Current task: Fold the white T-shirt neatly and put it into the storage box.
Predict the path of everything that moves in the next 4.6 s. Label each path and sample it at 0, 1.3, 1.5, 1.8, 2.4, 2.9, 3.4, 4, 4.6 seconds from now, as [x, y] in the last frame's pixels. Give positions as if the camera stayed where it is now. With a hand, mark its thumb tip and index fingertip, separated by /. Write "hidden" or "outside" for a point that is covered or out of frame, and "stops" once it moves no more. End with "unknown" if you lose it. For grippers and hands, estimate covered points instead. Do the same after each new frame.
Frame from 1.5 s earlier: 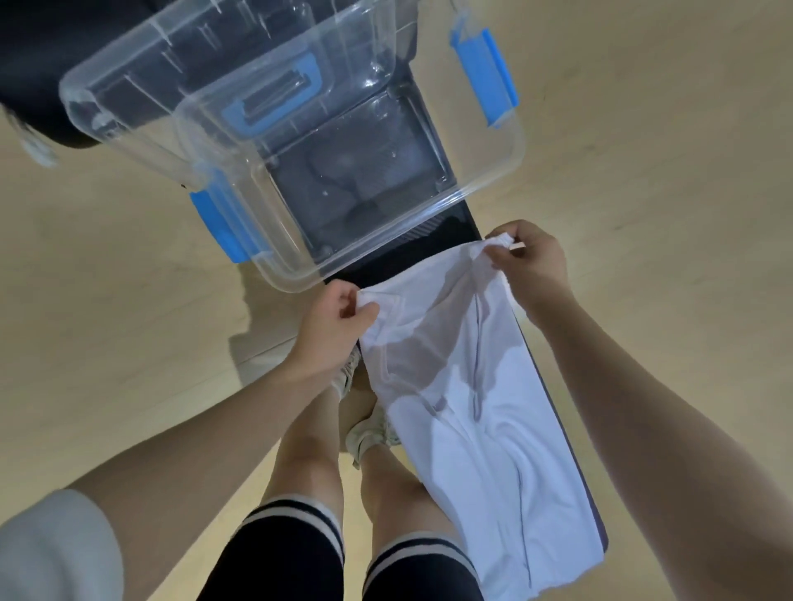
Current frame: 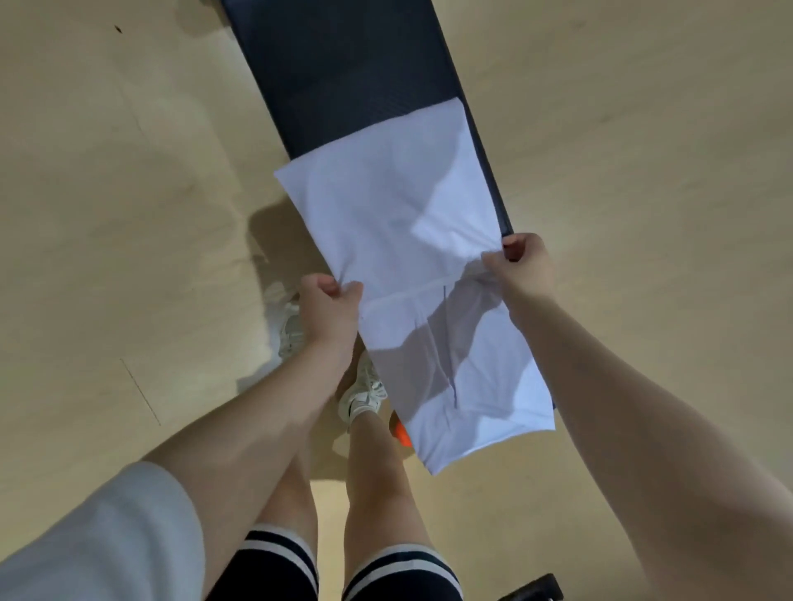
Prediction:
white T-shirt: [421, 285] [433, 291] [432, 291] [435, 294] [451, 311] [416, 248] [403, 224] [384, 203] [400, 222]
left hand: [354, 279]/[338, 281] [417, 467]/[438, 466] [447, 451]/[441, 456] [410, 425]/[415, 440] [430, 445]/[437, 454] [359, 289]/[358, 295] [326, 209]/[323, 198] [333, 199]/[344, 162] [355, 278]/[318, 257]
right hand: [491, 252]/[498, 243] [563, 432]/[550, 412] [568, 433]/[553, 414] [554, 405]/[560, 405] [586, 414]/[589, 425] [528, 236]/[530, 237] [475, 157]/[465, 154] [420, 153]/[435, 115] [502, 266]/[518, 240]

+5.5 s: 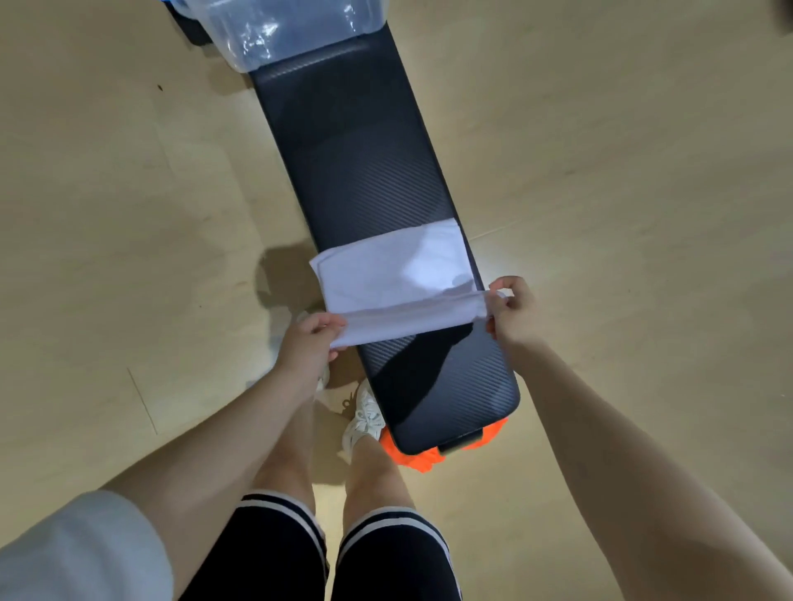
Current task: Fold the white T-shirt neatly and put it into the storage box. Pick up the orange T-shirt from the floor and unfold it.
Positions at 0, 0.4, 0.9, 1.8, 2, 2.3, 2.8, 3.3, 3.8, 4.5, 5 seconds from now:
white T-shirt: [399, 283] [387, 251] [370, 251] [343, 221] [262, 109] outside outside outside outside hidden hidden
left hand: [337, 321]/[342, 317] [326, 254]/[313, 272] [352, 282]/[349, 257] [309, 239]/[294, 218] [244, 153]/[227, 120] outside outside [250, 4]/[258, 6] outside outside/[413, 600] [413, 475]/[419, 470]
right hand: [493, 294]/[491, 291] [456, 237]/[461, 243] [381, 274]/[391, 249] [417, 238]/[421, 222] [369, 149]/[376, 127] outside outside outside [345, 125]/[351, 141] outside [397, 495]/[396, 491]

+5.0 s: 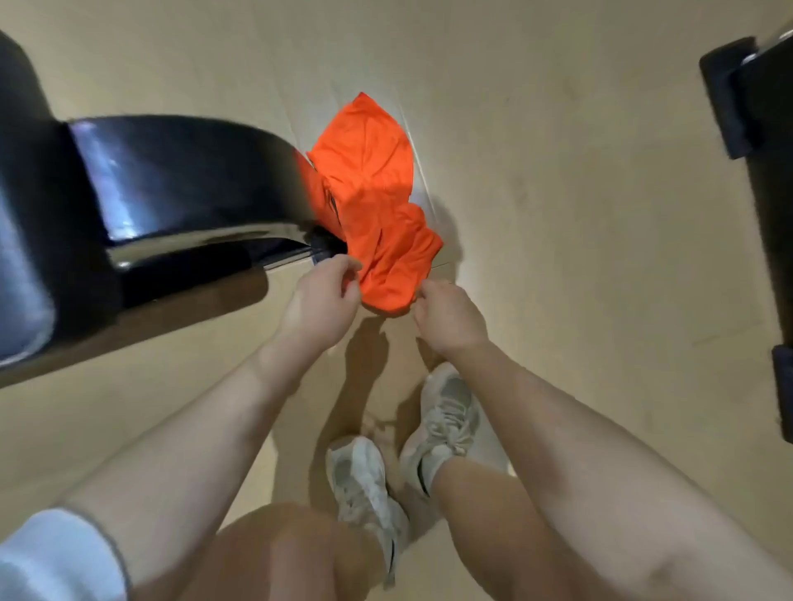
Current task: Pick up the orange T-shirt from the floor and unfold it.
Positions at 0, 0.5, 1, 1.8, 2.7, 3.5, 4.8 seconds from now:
right hand: [419, 302]/[421, 301] [396, 289]/[400, 281] unknown

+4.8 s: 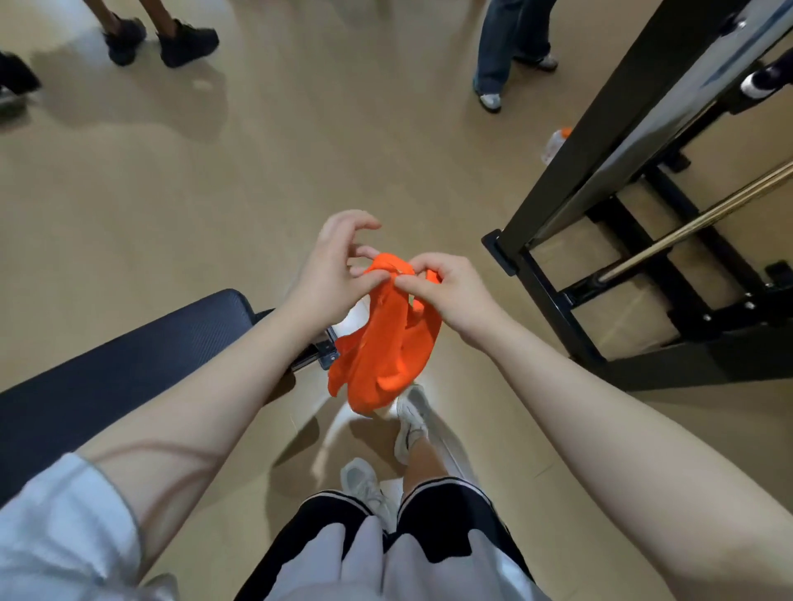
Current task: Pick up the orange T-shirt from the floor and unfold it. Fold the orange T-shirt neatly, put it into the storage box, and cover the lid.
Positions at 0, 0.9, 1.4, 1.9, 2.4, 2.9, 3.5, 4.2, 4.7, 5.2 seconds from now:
orange T-shirt: [388, 335] [419, 216] [330, 246] [185, 336] [76, 378] [80, 393] [97, 397] [142, 400] [110, 408] [90, 395]
left hand: [383, 273]/[383, 233] [340, 164]/[351, 164] [239, 211]/[250, 215] [87, 314]/[99, 310] outside outside [76, 485]/[80, 491] [142, 458]/[139, 454] [114, 491]/[122, 489] [65, 429]/[76, 426]
right hand: [394, 279]/[398, 283] [507, 215]/[503, 213] [362, 311]/[360, 298] [172, 422]/[170, 408] outside outside [169, 449]/[167, 455] [191, 426]/[184, 423] [196, 452]/[191, 454] [178, 389]/[164, 394]

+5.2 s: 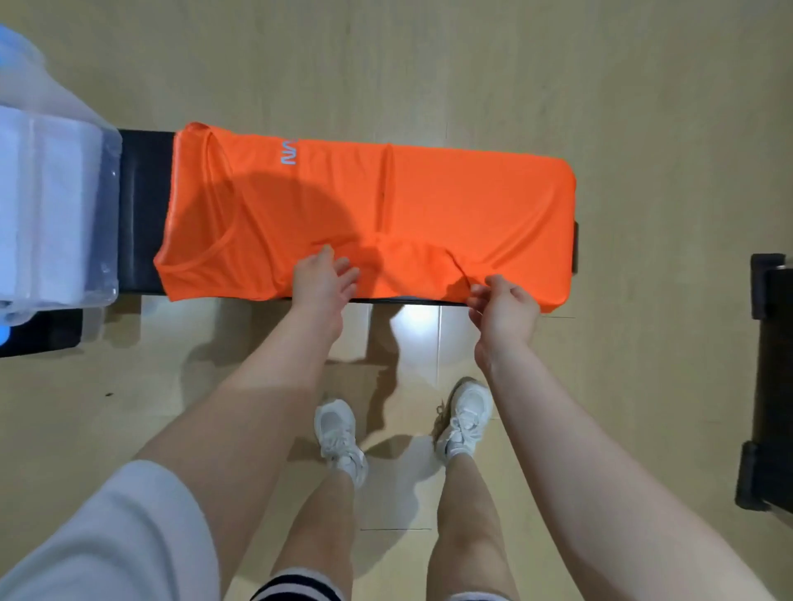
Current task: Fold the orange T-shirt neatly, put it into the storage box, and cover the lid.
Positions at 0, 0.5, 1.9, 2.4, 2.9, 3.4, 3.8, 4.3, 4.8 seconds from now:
orange T-shirt: [378, 221] [409, 224] [437, 218] [408, 212] [368, 214] [311, 200] [326, 203] [383, 214] [427, 205]
left hand: [327, 247]/[335, 249] [483, 285]/[479, 277] [485, 297]/[464, 258] [375, 295]/[367, 278] [205, 274]/[222, 285] [140, 301]/[148, 294] [274, 274]/[278, 276] [500, 287]/[505, 271] [517, 249]/[495, 252]
right hand: [491, 283]/[485, 283] [543, 320]/[531, 314] [598, 274]/[594, 276] [466, 283]/[450, 272] [327, 253]/[322, 231] [314, 254]/[308, 249] [394, 262]/[385, 256] [531, 324]/[535, 294] [561, 262]/[564, 265]

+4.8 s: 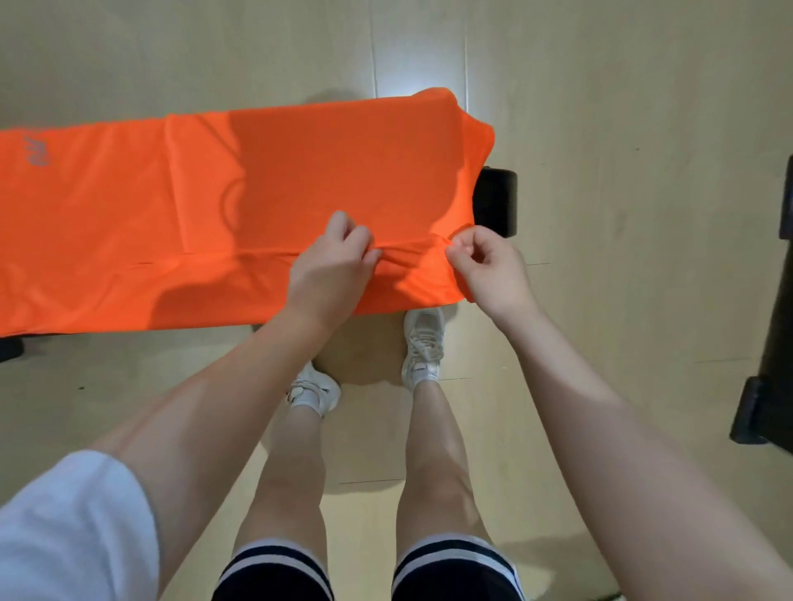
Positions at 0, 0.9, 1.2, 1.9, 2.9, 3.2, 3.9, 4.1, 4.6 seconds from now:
orange T-shirt: [223, 217] [241, 215] [242, 218] [200, 224] [225, 234] [209, 212] [172, 211] [133, 197] [204, 194]
left hand: [377, 249]/[362, 249] [428, 300]/[442, 262] [427, 308]/[434, 265] [310, 295]/[320, 253] [202, 120]/[210, 131] [188, 105]/[187, 110] [157, 201]/[149, 169] [233, 148]/[233, 159] [351, 92]/[332, 116]
right hand: [452, 251]/[451, 257] [487, 275]/[477, 278] [485, 282]/[479, 272] [416, 226]/[422, 210] [238, 124]/[248, 135] [230, 99]/[233, 99] [254, 167]/[251, 158] [323, 75]/[335, 86] [393, 100]/[410, 112]

